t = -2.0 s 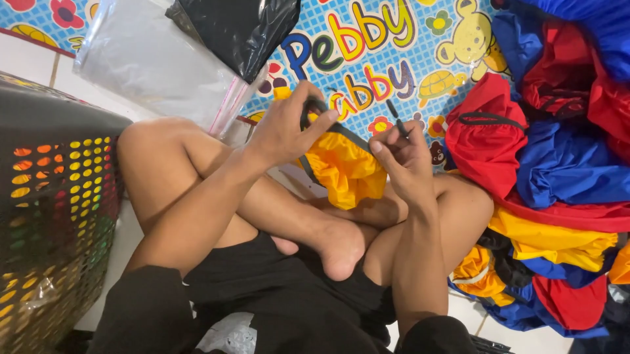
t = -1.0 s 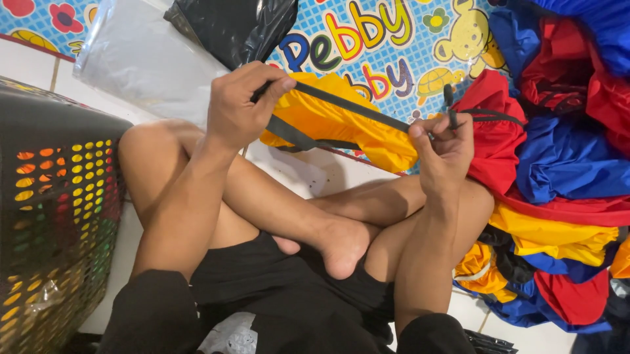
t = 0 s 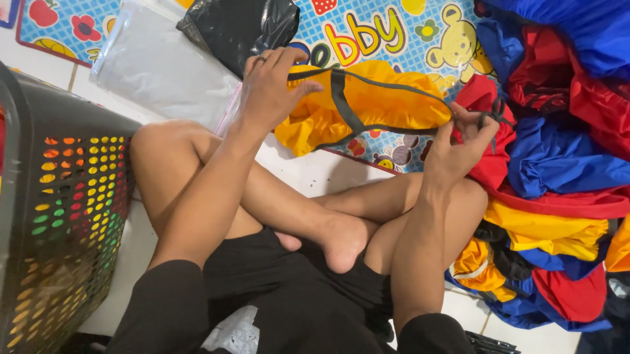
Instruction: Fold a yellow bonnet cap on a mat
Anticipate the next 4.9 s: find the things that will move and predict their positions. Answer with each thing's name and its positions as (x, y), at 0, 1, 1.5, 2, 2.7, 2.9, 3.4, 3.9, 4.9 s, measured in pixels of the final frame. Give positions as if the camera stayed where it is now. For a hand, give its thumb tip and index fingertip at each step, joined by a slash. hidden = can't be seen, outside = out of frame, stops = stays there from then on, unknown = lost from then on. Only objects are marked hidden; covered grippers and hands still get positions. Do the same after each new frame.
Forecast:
yellow bonnet cap with dark trim: (362, 103) (399, 144) (408, 149) (345, 113) (356, 73) (367, 74) (363, 99) (379, 83) (376, 100)
black-handled scissors: (491, 113) (253, 57) (228, 54) stops
left hand: (323, 84)/(305, 59) (345, 164)/(346, 156) (347, 154)/(350, 149) (312, 90)/(296, 90) (221, 77)/(218, 58) (279, 92)/(275, 57) (294, 70)/(297, 46) (287, 57)/(296, 45) (316, 91)/(300, 99)
right hand: (452, 119)/(469, 115) (277, 75)/(272, 76) (306, 73)/(303, 74) (408, 134)/(408, 120) (474, 119)/(484, 118) (457, 105)/(472, 111) (467, 104)/(460, 98) (478, 98)/(475, 107) (457, 128)/(451, 129)

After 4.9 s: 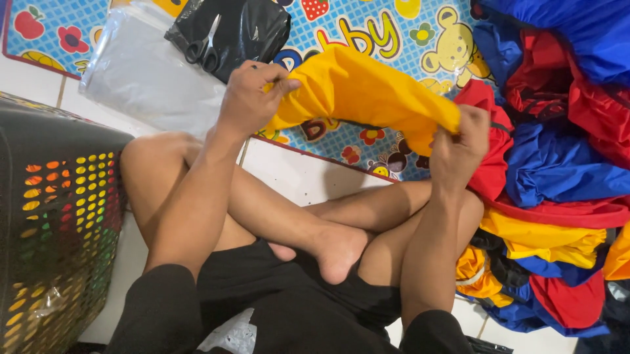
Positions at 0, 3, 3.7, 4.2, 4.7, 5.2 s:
yellow bonnet cap with dark trim: (362, 90) hidden hidden (315, 69) (312, 112) (365, 54)
right hand: (446, 118)/(439, 119) (333, 151)/(325, 151) (280, 164)/(269, 149) (366, 132)/(371, 145) (343, 125)/(328, 121) (388, 108)/(395, 99)

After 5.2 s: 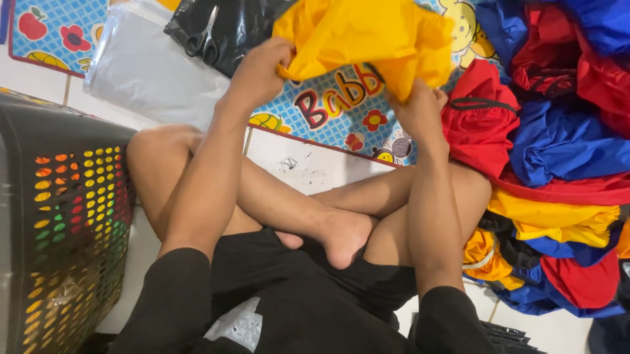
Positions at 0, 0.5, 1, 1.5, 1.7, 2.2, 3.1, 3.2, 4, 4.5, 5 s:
yellow bonnet cap with dark trim: (364, 39) (338, 78) (354, 71) (338, 55) (336, 55) (375, 66) (365, 57) (357, 47) (365, 115) (320, 214) (304, 232)
left hand: (280, 75)/(283, 73) (249, 50)/(230, 69) (256, 34)/(253, 40) (284, 70)/(283, 63) (270, 81)/(258, 63) (263, 59)/(256, 31) (221, 4)/(210, 12) (213, 8)/(216, 2) (186, 70)/(193, 61) (166, 192)/(163, 186) (328, 209)/(331, 180)
right hand: (390, 94)/(396, 85) (429, 126)/(426, 122) (475, 74)/(475, 71) (412, 95)/(432, 88) (422, 90)/(429, 89) (528, 76)/(540, 81) (503, 70)/(521, 71) (494, 75)/(499, 67) (559, 152)/(551, 147) (492, 234)/(493, 236) (402, 235)/(403, 231)

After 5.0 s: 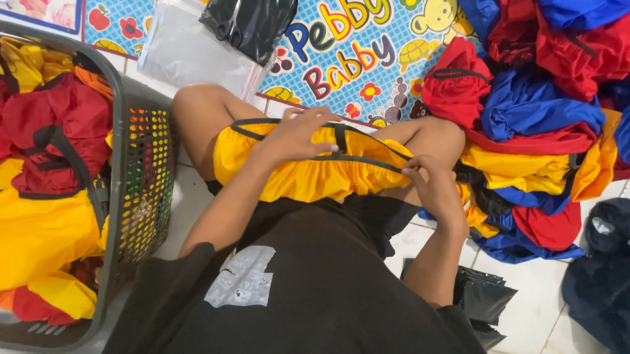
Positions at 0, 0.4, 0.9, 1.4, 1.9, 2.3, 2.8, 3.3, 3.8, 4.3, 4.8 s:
yellow bonnet cap with dark trim: (310, 169) (312, 160) (308, 154) (362, 140) (368, 136) (364, 123) (373, 131) (378, 137) (396, 147) (389, 170) (370, 108)
left hand: (332, 144)/(335, 120) (343, 126)/(346, 126) (352, 128)/(358, 124) (376, 123)/(386, 121) (372, 134)/(380, 126) (330, 102)/(337, 102) (330, 104)/(336, 99) (358, 121)/(362, 117) (342, 130)/(347, 119) (306, 128)/(315, 123) (289, 57)/(283, 58)
right hand: (403, 169)/(404, 167) (341, 157)/(344, 147) (355, 154)/(360, 148) (386, 134)/(390, 130) (376, 140)/(384, 136) (403, 133)/(419, 133) (462, 132)/(476, 112) (398, 143)/(414, 109) (430, 136)/(431, 125) (458, 152)/(454, 150) (430, 89)/(430, 90)

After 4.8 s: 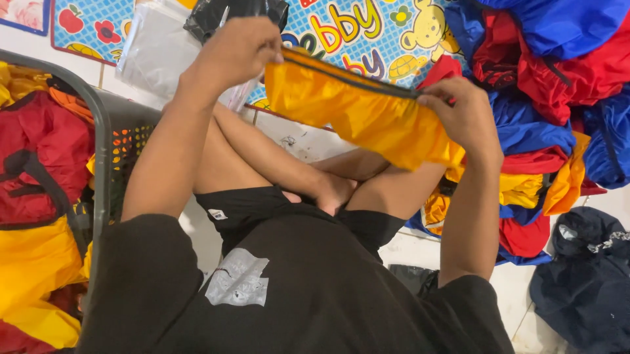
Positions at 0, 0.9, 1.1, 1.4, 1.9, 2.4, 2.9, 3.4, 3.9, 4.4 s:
yellow bonnet cap with dark trim: (362, 113) (320, 39) (316, 42) (304, 51) (305, 46) (308, 40) (310, 42) (310, 39) (311, 35) (311, 34)
left hand: (279, 57)/(273, 58) (245, 66)/(235, 62) (235, 60)/(228, 61) (221, 53)/(214, 59) (313, 83)/(325, 76) (322, 88)/(327, 80) (329, 88)/(332, 85) (333, 84)/(340, 84) (340, 87)/(347, 85) (339, 97)/(345, 84)
right hand: (423, 97)/(423, 98) (392, 95)/(399, 85) (395, 104)/(398, 100) (381, 109)/(385, 106) (380, 110)/(383, 100) (380, 106)/(383, 103) (378, 108)/(382, 107) (369, 108)/(373, 105) (368, 106)/(373, 109) (349, 96)/(352, 84)

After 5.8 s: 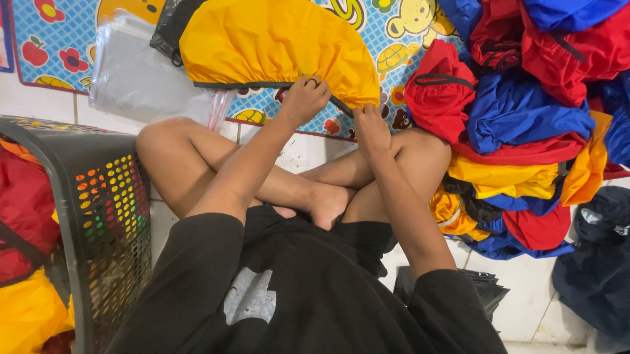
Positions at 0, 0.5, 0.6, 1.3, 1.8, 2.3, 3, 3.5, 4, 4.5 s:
yellow bonnet cap with dark trim: (281, 47) (285, 51) (284, 51) (286, 53) (293, 52) (291, 50) (303, 51) (300, 51) (301, 56) (303, 56)
left hand: (316, 94)/(322, 95) (340, 133)/(352, 119) (338, 138)/(352, 120) (298, 90)/(302, 91) (308, 102)/(311, 97) (302, 90)/(308, 93) (192, 68)/(194, 74) (221, 78)/(209, 85) (221, 71)/(212, 83) (235, 90)/(231, 85)
right hand: (358, 121)/(360, 116) (366, 122)/(365, 120) (365, 123)/(363, 122) (361, 120)/(365, 123) (365, 123)/(368, 124) (315, 95)/(311, 91) (322, 87)/(314, 78) (319, 102)/(312, 86) (311, 101)/(304, 79) (310, 101)/(305, 80)

